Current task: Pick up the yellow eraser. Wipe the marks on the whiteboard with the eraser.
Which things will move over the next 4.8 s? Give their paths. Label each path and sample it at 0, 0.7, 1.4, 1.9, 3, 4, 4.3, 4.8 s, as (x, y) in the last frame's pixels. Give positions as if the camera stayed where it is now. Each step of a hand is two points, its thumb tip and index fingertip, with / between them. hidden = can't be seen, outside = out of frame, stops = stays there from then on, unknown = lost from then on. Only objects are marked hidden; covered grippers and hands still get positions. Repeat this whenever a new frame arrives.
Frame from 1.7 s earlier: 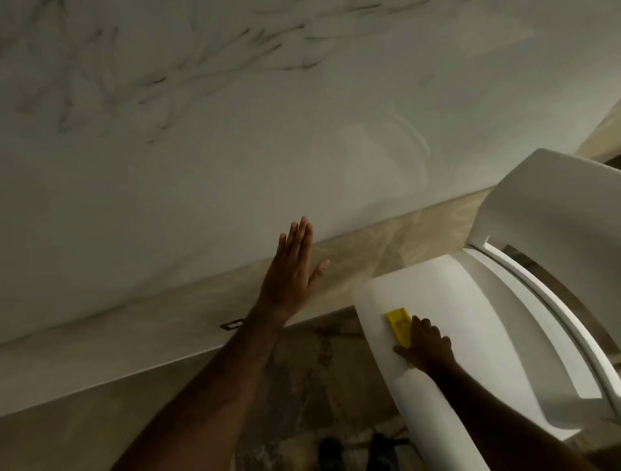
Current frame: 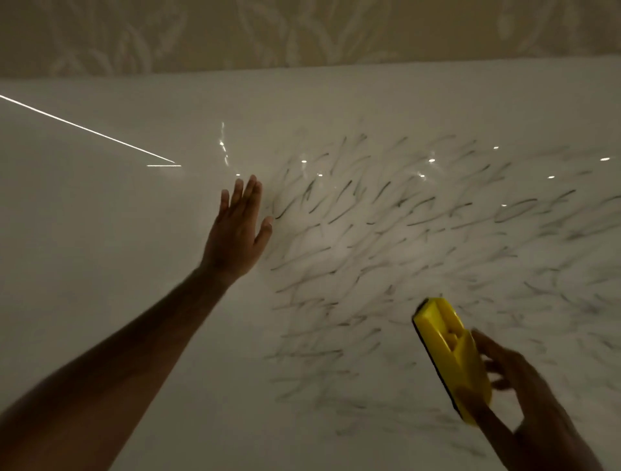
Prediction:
yellow whiteboard eraser: (452, 359) (300, 127) (309, 153) (302, 179) (283, 206) (307, 155) (319, 176) (328, 177)
left hand: (265, 216)/(252, 183) (250, 193)/(238, 162) (245, 192)/(236, 162) (245, 191)/(235, 162) (244, 193)/(235, 164) (261, 184)/(255, 155) (265, 183)/(257, 153) (281, 176)/(271, 146)
right hand: (446, 364)/(458, 314) (310, 143)/(312, 109) (325, 167)/(321, 141) (320, 190)/(314, 169) (305, 217)/(290, 199) (324, 173)/(319, 150) (338, 190)/(330, 168) (352, 186)/(343, 164)

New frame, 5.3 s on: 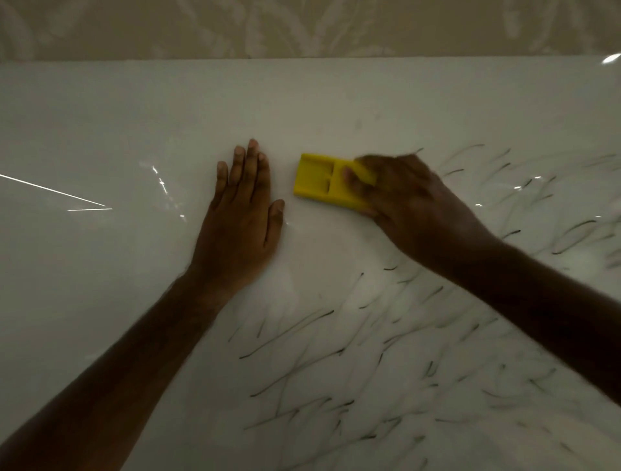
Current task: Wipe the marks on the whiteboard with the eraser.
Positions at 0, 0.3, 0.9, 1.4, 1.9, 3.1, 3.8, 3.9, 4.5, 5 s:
yellow whiteboard eraser: (337, 182) (390, 152) (365, 221) (377, 254) (399, 179) (439, 190) (489, 218) (510, 195) (523, 216) (525, 254)
left hand: (274, 198)/(256, 153) (276, 199)/(256, 154) (278, 199)/(257, 155) (283, 201)/(265, 155) (328, 192)/(313, 147) (361, 191)/(345, 146) (377, 192)/(359, 147) (378, 192)/(360, 147) (383, 193)/(364, 148) (393, 194)/(372, 148)
right hand: (366, 203)/(354, 169) (422, 167)/(415, 131) (401, 228)/(388, 196) (412, 270)/(396, 240) (430, 211)/(424, 176) (469, 222)/(461, 185) (522, 243)/(517, 207) (544, 212)/(538, 176) (559, 231)/(550, 197) (559, 273)/(545, 241)

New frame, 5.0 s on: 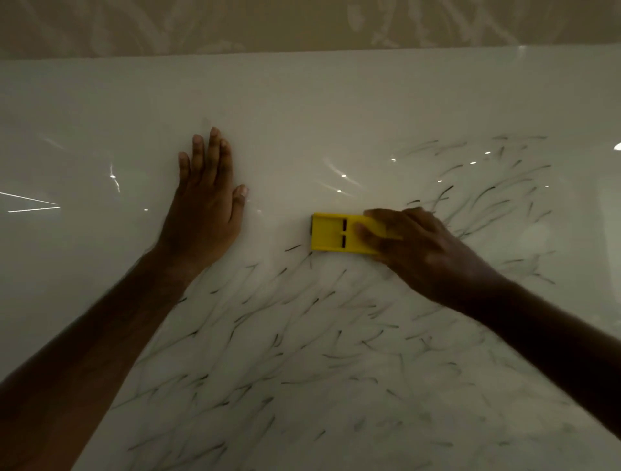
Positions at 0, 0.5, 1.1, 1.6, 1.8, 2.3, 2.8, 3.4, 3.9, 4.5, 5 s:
yellow whiteboard eraser: (350, 234) (326, 239) (373, 219) (386, 215) (425, 161) (439, 175) (455, 184) (463, 166) (433, 164) (444, 170) (473, 189)
left hand: (240, 186)/(220, 143) (243, 183)/(226, 139) (273, 176)/(262, 133) (281, 174)/(269, 132) (285, 175)/(272, 132) (304, 171)/(290, 128) (331, 169)/(318, 126) (333, 169)/(321, 126) (337, 170)/(325, 126) (338, 173)/(326, 129) (353, 173)/(337, 129)
right hand: (377, 249)/(363, 222) (358, 253)/(346, 223) (403, 234)/(395, 204) (411, 238)/(404, 208) (450, 184)/(449, 154) (461, 194)/(459, 161) (475, 209)/(475, 176) (483, 191)/(483, 158) (454, 184)/(455, 149) (464, 192)/(462, 158) (494, 213)/(492, 181)

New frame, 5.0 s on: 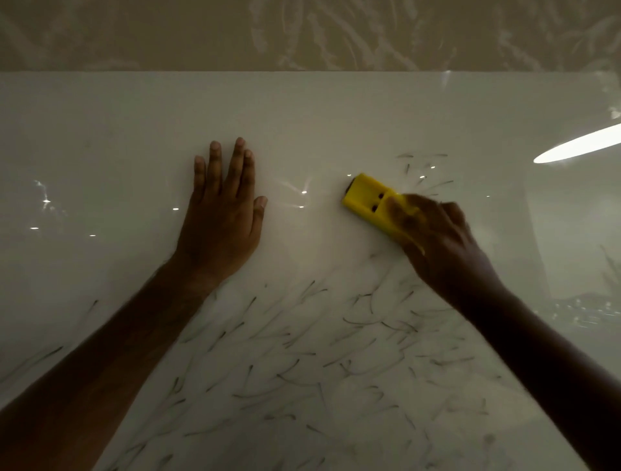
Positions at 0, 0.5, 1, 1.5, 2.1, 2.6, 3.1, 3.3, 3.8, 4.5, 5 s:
yellow whiteboard eraser: (380, 207) (404, 199) (413, 196) (432, 198) (439, 189) (416, 192) (442, 229) (455, 258) (447, 262) (437, 235) (410, 240)
left hand: (260, 195)/(242, 150) (264, 195)/(248, 150) (281, 193)/(268, 148) (284, 195)/(273, 149) (285, 194)/(277, 148) (289, 196)/(282, 150) (293, 197)/(283, 151) (292, 199)/(284, 153) (288, 204)/(283, 158) (260, 214)/(249, 166) (254, 216)/(242, 168)
right hand: (401, 230)/(397, 198) (425, 220)/(426, 189) (430, 224)/(429, 192) (451, 224)/(451, 190) (457, 214)/(460, 182) (431, 221)/(432, 188) (454, 267)/(458, 233) (474, 279)/(474, 246) (462, 290)/(462, 258) (444, 263)/(447, 229) (425, 273)/(426, 238)

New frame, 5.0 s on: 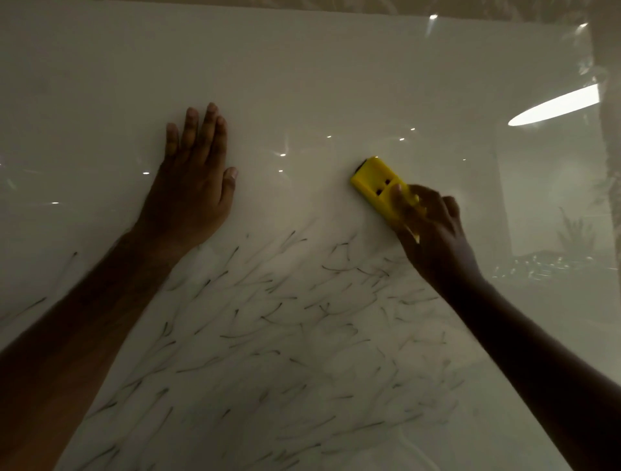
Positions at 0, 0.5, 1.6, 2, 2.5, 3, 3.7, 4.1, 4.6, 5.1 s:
yellow whiteboard eraser: (385, 191) (356, 215) (338, 210) (296, 260) (254, 255) (244, 262) (229, 240) (219, 258) (187, 268) (150, 279)
left hand: (231, 167)/(216, 116) (229, 172)/(216, 120) (196, 173)/(173, 121) (188, 172)/(164, 121) (186, 174)/(163, 121) (172, 178)/(155, 125) (144, 180)/(136, 132) (128, 184)/(114, 134) (60, 193)/(41, 140) (34, 201)/(22, 147)
right hand: (397, 222)/(400, 189) (369, 237)/(370, 204) (356, 234)/(352, 202) (319, 280)/(307, 252) (286, 278)/(272, 248) (273, 280)/(259, 252) (253, 258)/(235, 228) (248, 268)/(229, 240) (221, 289)/(195, 261) (200, 282)/(164, 256)

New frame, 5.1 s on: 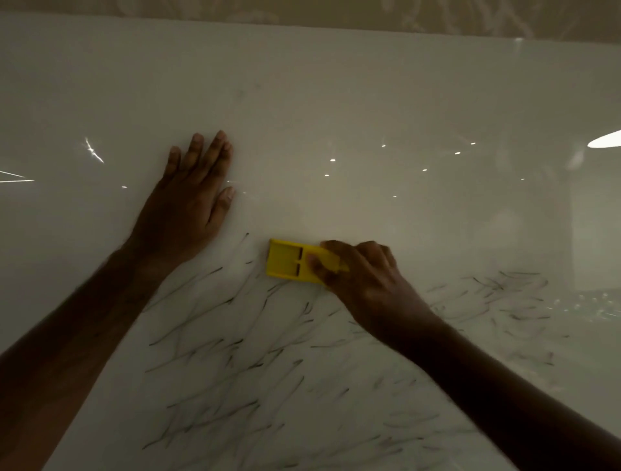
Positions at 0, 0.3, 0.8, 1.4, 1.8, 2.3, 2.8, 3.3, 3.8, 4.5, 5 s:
yellow whiteboard eraser: (304, 262) (287, 213) (262, 209) (237, 220) (247, 214) (226, 233) (205, 245) (169, 245) (162, 264) (174, 324) (192, 321)
left hand: (227, 187)/(221, 144) (220, 187)/(214, 143) (203, 185)/(197, 140) (178, 187)/(175, 143) (152, 190)/(150, 146) (132, 203)/(127, 159) (112, 221)/(109, 176) (98, 233)/(96, 187) (94, 240)/(93, 193) (104, 246)/(87, 201) (113, 253)/(87, 208)
right hand: (341, 271)/(321, 244) (311, 237)/(298, 207) (288, 237)/(273, 207) (265, 252)/(250, 221) (269, 235)/(254, 207) (252, 253)/(239, 225) (227, 268)/(211, 239) (204, 269)/(182, 238) (197, 284)/(169, 258) (215, 331)/(181, 311) (230, 326)/(199, 305)

